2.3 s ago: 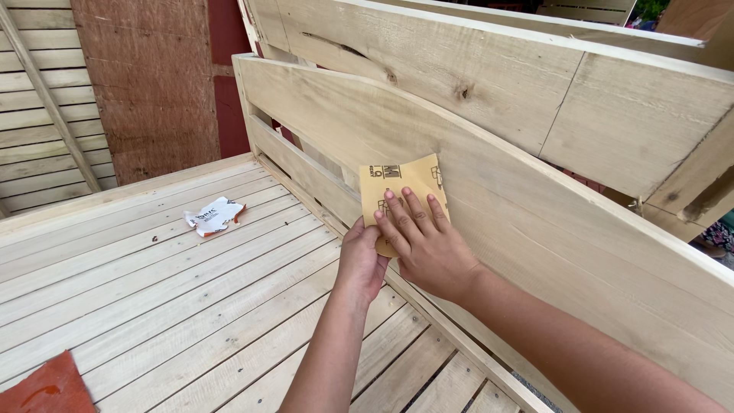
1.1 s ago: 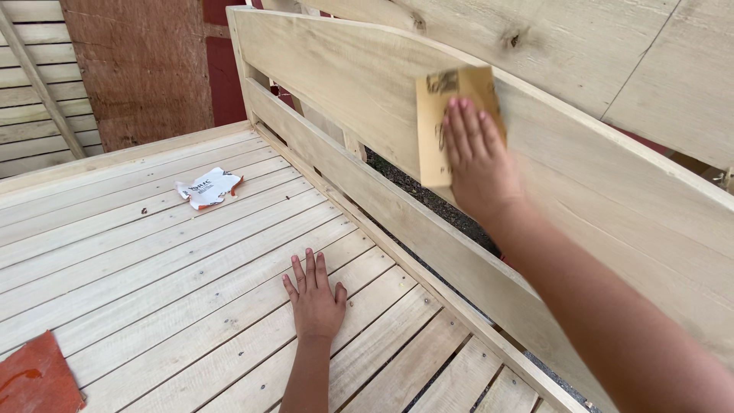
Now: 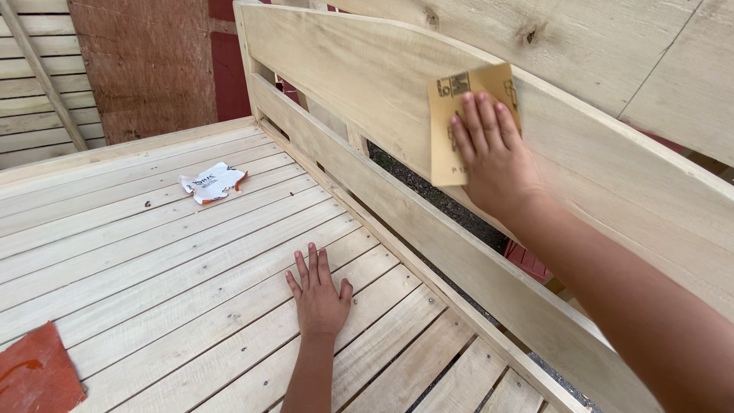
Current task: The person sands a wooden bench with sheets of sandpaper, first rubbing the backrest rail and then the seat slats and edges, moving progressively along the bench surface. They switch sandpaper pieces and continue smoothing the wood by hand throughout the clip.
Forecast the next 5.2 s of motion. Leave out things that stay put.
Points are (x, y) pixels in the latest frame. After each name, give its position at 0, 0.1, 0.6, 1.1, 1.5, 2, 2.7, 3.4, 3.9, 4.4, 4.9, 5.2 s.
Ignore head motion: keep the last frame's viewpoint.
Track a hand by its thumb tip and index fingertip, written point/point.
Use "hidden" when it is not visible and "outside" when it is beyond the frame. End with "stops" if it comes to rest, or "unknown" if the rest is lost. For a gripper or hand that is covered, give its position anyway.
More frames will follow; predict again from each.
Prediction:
tan sandpaper sheet with black print: (474, 124) (459, 113) (453, 97) (492, 133) (560, 178) (543, 156) (538, 126) (430, 152) (442, 167) (478, 191) (463, 181) (431, 156)
left hand: (349, 272)/(319, 237) (346, 271)/(317, 236) (347, 268)/(318, 235) (347, 270)/(318, 235) (345, 269)/(311, 234) (344, 269)/(311, 234) (336, 265)/(293, 231) (340, 269)/(303, 234) (339, 275)/(308, 242) (338, 275)/(306, 242) stops
right hand: (460, 166)/(457, 118) (454, 155)/(453, 105) (437, 126)/(429, 76) (475, 171)/(459, 125) (530, 219)/(514, 168) (508, 193)/(491, 145) (479, 171)/(465, 121) (420, 183)/(396, 146) (442, 209)/(417, 177) (480, 240)/(457, 212) (463, 228)/(438, 196) (423, 194)/(402, 162)

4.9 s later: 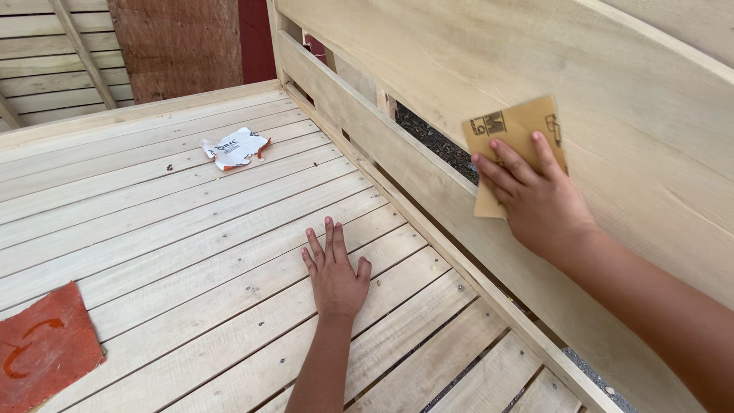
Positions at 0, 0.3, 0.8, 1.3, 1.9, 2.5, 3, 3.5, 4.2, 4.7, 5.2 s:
tan sandpaper sheet with black print: (516, 157) (478, 128) (514, 151) (514, 150) (447, 100) (531, 140) (583, 180) (454, 108) (446, 103) (597, 133) (592, 51)
right hand: (512, 212)/(483, 174) (466, 172)/(443, 135) (492, 196)/(469, 154) (494, 196)/(473, 148) (431, 141)/(408, 107) (498, 181)/(472, 134) (548, 231)/(518, 176) (435, 145)/(410, 102) (425, 142)/(406, 98) (514, 171)/(502, 114) (536, 129)/(532, 63)

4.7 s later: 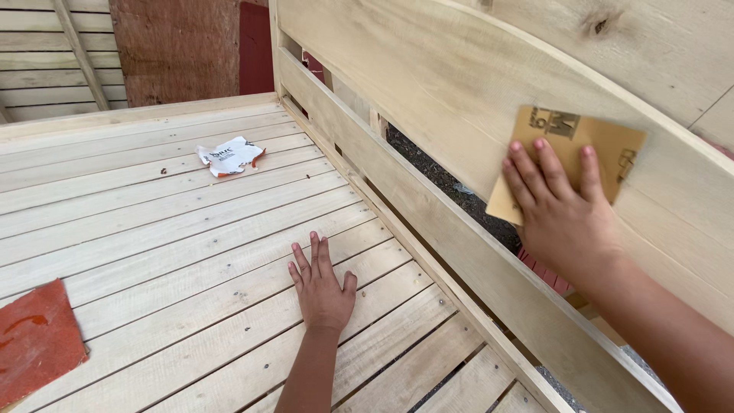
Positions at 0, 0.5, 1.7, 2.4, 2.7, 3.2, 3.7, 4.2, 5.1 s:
tan sandpaper sheet with black print: (564, 170) (561, 99) (549, 140) (539, 54) (464, 169) (466, 96) (476, 246) (447, 225) (539, 309)
left hand: (351, 267)/(319, 229) (365, 268)/(333, 223) (363, 264)/(331, 216) (331, 262)/(301, 213) (337, 261)/(308, 214) (317, 264)/(287, 219) (327, 312)/(305, 270) (331, 309)/(307, 271) (335, 309)/(312, 268)
right hand: (494, 199)/(483, 148) (514, 162)/(511, 105) (505, 183)/(503, 132) (462, 118)/(466, 57) (443, 181)/(431, 141) (419, 137)/(417, 85) (442, 274)/(437, 232) (426, 246)/(432, 201) (526, 346)/(516, 292)

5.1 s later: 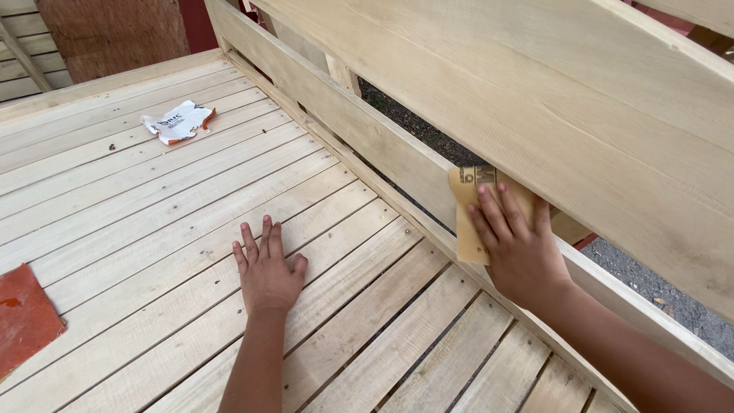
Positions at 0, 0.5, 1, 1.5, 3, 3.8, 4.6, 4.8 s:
tan sandpaper sheet with black print: (497, 216) (464, 221) (353, 123) (427, 179) (399, 156) (360, 128) (365, 121) (361, 115)
left hand: (303, 249)/(275, 213) (303, 252)/(278, 217) (289, 231)/(257, 201) (297, 241)/(271, 207) (294, 236)/(265, 205) stops
right hand: (487, 252)/(474, 204) (457, 253)/(435, 215) (344, 155)/(323, 124) (428, 216)/(404, 187) (396, 191)/(374, 160) (354, 161)/(335, 134) (351, 147)/(329, 111) (347, 143)/(327, 108)

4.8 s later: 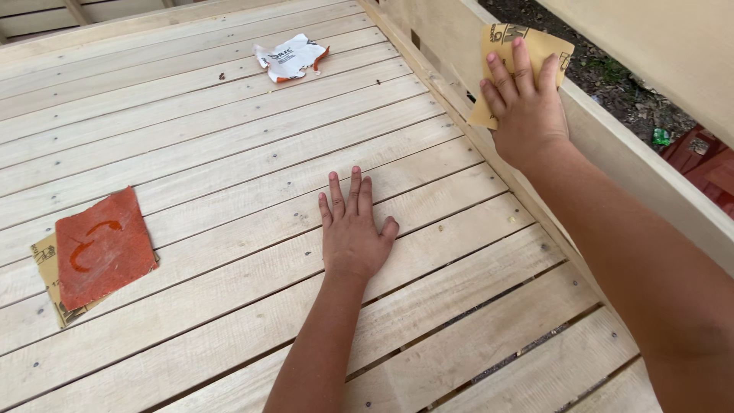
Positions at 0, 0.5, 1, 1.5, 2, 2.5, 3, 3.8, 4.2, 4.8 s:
tan sandpaper sheet with black print: (518, 78) (648, 223) (510, 81) (612, 213) (557, 257) (622, 339) outside outside (617, 360) (602, 361)
left hand: (392, 217)/(364, 174) (396, 219)/(368, 174) (392, 219)/(364, 179) (395, 218)/(366, 175) (394, 243)/(376, 202) (490, 341)/(476, 290) (498, 343)/(484, 289) (494, 342)/(477, 286) (486, 341)/(469, 285) (481, 322)/(464, 273)
right hand: (486, 114)/(472, 62) (609, 267)/(595, 208) (487, 128)/(460, 88) (575, 255)/(559, 201) (530, 291)/(533, 242) (607, 359)/(637, 321) outside outside (604, 393)/(635, 344) (561, 370)/(588, 316)

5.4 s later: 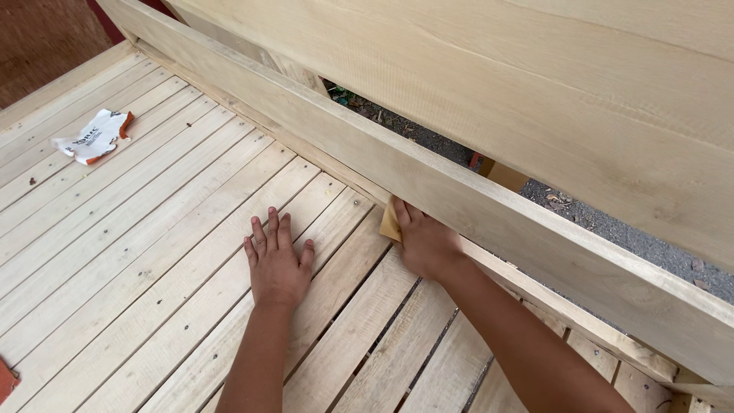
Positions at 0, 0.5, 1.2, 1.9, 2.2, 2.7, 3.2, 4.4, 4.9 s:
tan sandpaper sheet with black print: (400, 224) (372, 198) (377, 199) (345, 178) (350, 184) (330, 164) (313, 151) (331, 164) (284, 131)
left hand: (312, 237)/(284, 209) (309, 225)/(281, 201) (307, 225)/(278, 203) (307, 226)/(280, 203) (263, 211)/(231, 191) (266, 210)/(238, 196) (263, 208)/(234, 194) (265, 209)/(236, 196) (259, 208)/(229, 195)
right hand: (396, 244)/(402, 197) (367, 218)/(376, 179) (358, 208)/(364, 169) (330, 187)/(335, 150) (339, 201)/(338, 157) (315, 183)/(317, 151) (294, 167)/(297, 134) (317, 182)/(319, 148) (263, 138)/(270, 108)

